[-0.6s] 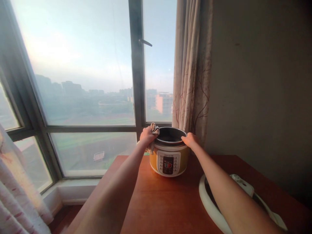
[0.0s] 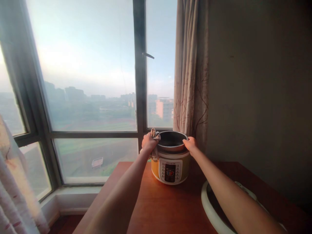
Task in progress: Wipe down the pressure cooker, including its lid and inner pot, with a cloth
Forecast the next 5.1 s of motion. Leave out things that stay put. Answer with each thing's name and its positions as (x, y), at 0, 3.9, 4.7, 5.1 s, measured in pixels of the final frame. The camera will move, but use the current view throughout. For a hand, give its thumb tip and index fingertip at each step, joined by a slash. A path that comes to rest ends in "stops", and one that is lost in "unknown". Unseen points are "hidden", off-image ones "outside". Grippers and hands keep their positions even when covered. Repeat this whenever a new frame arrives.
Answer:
black inner pot: (172, 141) (174, 207) stops
white and grey patterned cloth: (155, 138) outside outside outside
right hand: (182, 139)/(185, 138) (214, 224)/(210, 199) outside outside

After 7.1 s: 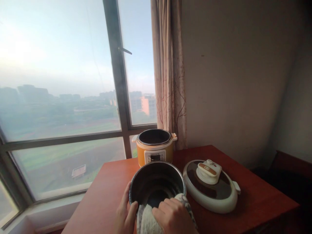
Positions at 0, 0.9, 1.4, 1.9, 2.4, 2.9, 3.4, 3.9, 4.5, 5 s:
white and grey patterned cloth: (156, 218) (161, 219) (154, 221) (157, 218) (166, 219) (162, 220) (158, 219) (164, 220) (161, 216) (154, 220)
left hand: (136, 197)/(133, 182) (135, 187)/(134, 178) (137, 206)/(131, 196) (136, 200)/(137, 185) (133, 189)/(137, 181) (144, 206)/(134, 190) (142, 203)/(141, 188) (138, 197)/(143, 179) (135, 192)/(132, 178) (137, 210)/(136, 189)
right hand: (154, 214)/(159, 220) (160, 214)/(166, 222) (157, 211)/(156, 223) (158, 215)/(163, 221) (168, 211)/(172, 221) (161, 213)/(164, 221) (162, 210)/(161, 220) (167, 212)/(170, 220) (166, 208)/(166, 220) (159, 215)/(159, 222)

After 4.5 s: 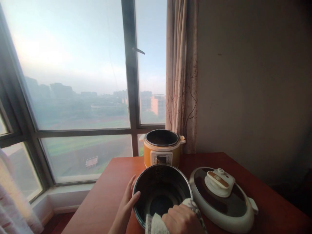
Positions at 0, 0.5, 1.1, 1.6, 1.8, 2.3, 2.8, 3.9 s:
white and grey patterned cloth: (163, 221) (155, 224) (162, 227) (164, 227) (162, 226) (159, 226) (166, 226) (161, 224)
left hand: (139, 190)/(137, 176) (140, 209)/(140, 187) (137, 195)/(145, 176) (131, 193)/(134, 180) (135, 209)/(129, 191) (142, 211)/(135, 186) (140, 197)/(146, 173) (144, 205)/(142, 186)
right hand: (169, 214)/(168, 226) (162, 220)/(161, 227) (159, 228)/(169, 230) (162, 225)/(170, 231) (162, 222)/(170, 231) (163, 218)/(166, 231) (168, 221)/(174, 230) (164, 220)/(168, 228)

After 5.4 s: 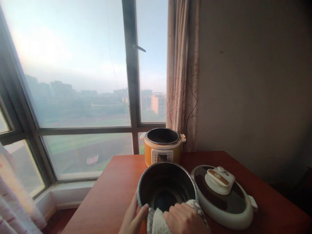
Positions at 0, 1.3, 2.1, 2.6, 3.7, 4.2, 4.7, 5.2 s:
black inner pot: (168, 192) (163, 192) (166, 193) (166, 191) (163, 193) (165, 192) (166, 193) (161, 197)
white and grey patterned cloth: (163, 220) (158, 219) (176, 218) (169, 219) (172, 219) (158, 219) (161, 220) (164, 221)
left hand: (147, 203)/(148, 188) (142, 208)/(141, 192) (143, 192)/(149, 175) (148, 201)/(142, 185) (142, 185)/(148, 171) (146, 199)/(144, 187) (145, 200)/(147, 184) (138, 188)/(144, 179)
right hand: (165, 215)/(170, 224) (162, 211)/(165, 222) (180, 227)/(181, 218) (170, 215)/(173, 219) (172, 225)/(177, 219) (166, 211)/(164, 222) unknown

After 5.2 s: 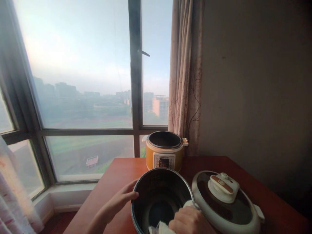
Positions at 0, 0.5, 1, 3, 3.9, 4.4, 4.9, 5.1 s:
white and grey patterned cloth: (167, 228) (165, 227) (162, 226) (186, 212) (183, 211) (183, 225) (177, 205) (184, 207)

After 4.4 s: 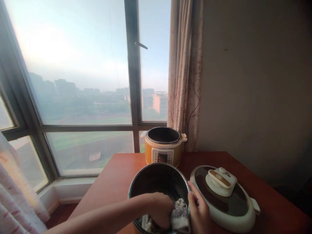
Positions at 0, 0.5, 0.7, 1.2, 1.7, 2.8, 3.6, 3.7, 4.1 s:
black inner pot: (160, 196) (160, 198) (160, 197) (159, 199) (159, 203) (161, 206) (160, 199) (161, 199) (163, 201)
white and grey patterned cloth: (179, 216) (174, 198) (181, 200) (174, 222) hidden (182, 206) (174, 224) (175, 223) (184, 206)
left hand: (165, 229)/(165, 219) (179, 195)/(182, 190) (172, 215)/(177, 211) (161, 229)/(166, 228) unknown
right hand: (189, 190)/(187, 183) (189, 191)/(187, 183) (189, 191)/(187, 183) (189, 189)/(185, 182) (186, 184)/(182, 179) (192, 196)/(184, 191) (184, 174)/(181, 172) (186, 175)/(183, 175) (195, 196)/(190, 191)

